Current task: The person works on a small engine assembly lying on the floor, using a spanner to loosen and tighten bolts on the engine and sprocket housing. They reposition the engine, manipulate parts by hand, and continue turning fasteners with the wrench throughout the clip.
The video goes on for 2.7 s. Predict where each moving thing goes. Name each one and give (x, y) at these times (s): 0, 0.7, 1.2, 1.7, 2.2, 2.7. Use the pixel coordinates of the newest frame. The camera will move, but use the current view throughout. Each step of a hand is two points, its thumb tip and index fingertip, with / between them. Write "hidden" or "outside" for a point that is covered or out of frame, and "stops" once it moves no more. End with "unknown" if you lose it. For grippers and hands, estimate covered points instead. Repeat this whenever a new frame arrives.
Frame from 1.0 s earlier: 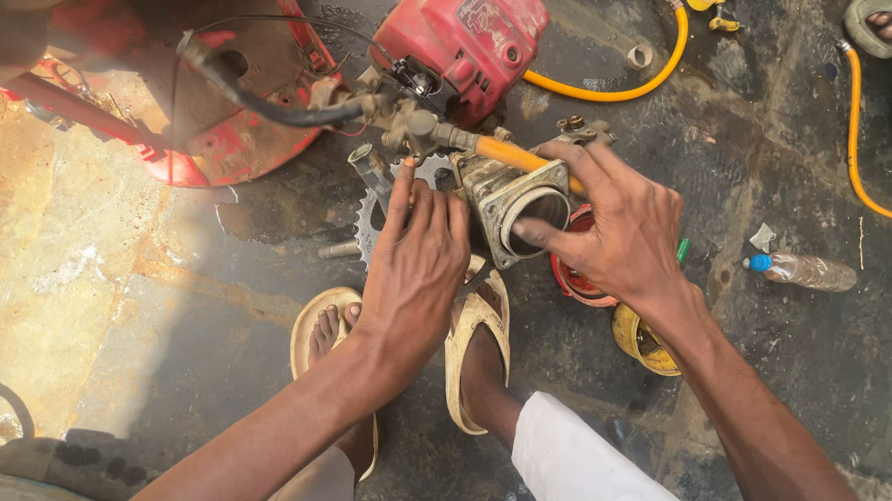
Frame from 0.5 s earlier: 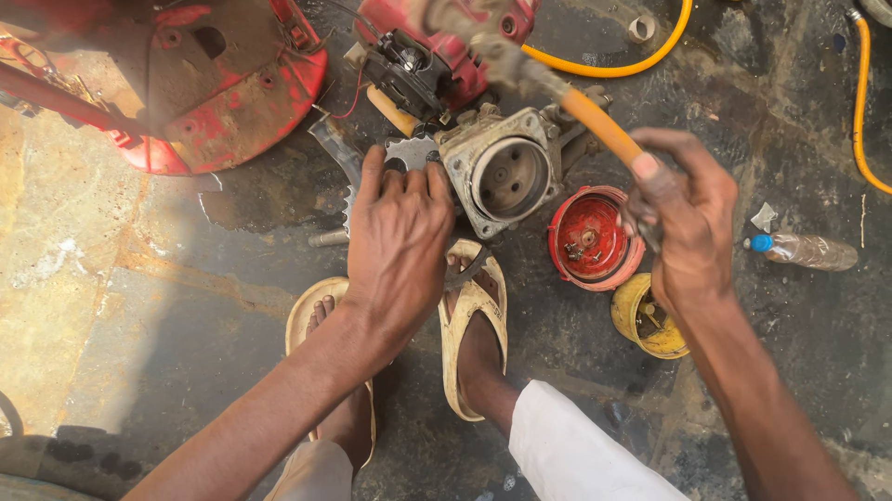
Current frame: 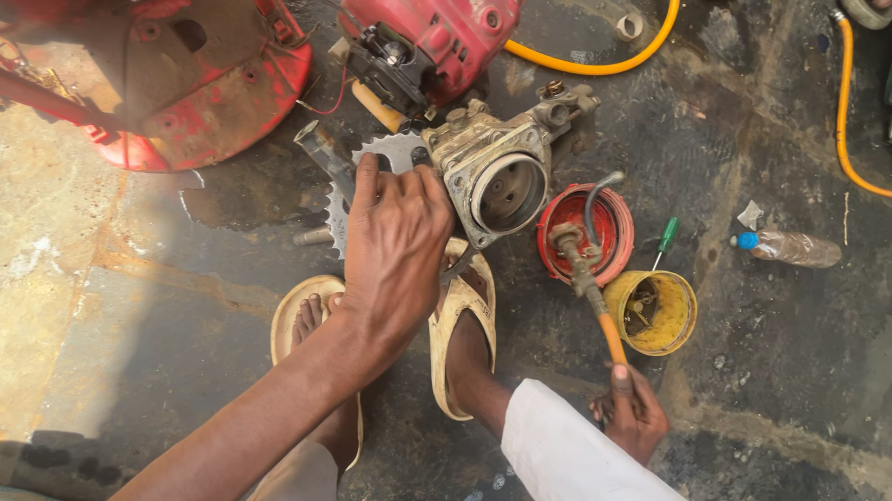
orange hose with metal valve fitting: (606, 323) (538, 275) (534, 284) stops
metal pump housing with sprocket: (485, 164) (481, 174) (486, 173) (480, 173) (474, 177) (435, 211)
left hand: (401, 239)/(403, 180) (406, 239)/(399, 193) (409, 245)/(397, 194) (404, 240)/(398, 187) (387, 235)/(388, 144) (343, 253)/(346, 171)
right hand: (628, 353)/(614, 349) (554, 294)/(558, 289) (535, 312)/(544, 304) (607, 141)/(608, 107) (578, 100)/(570, 88) (554, 184)/(529, 149)

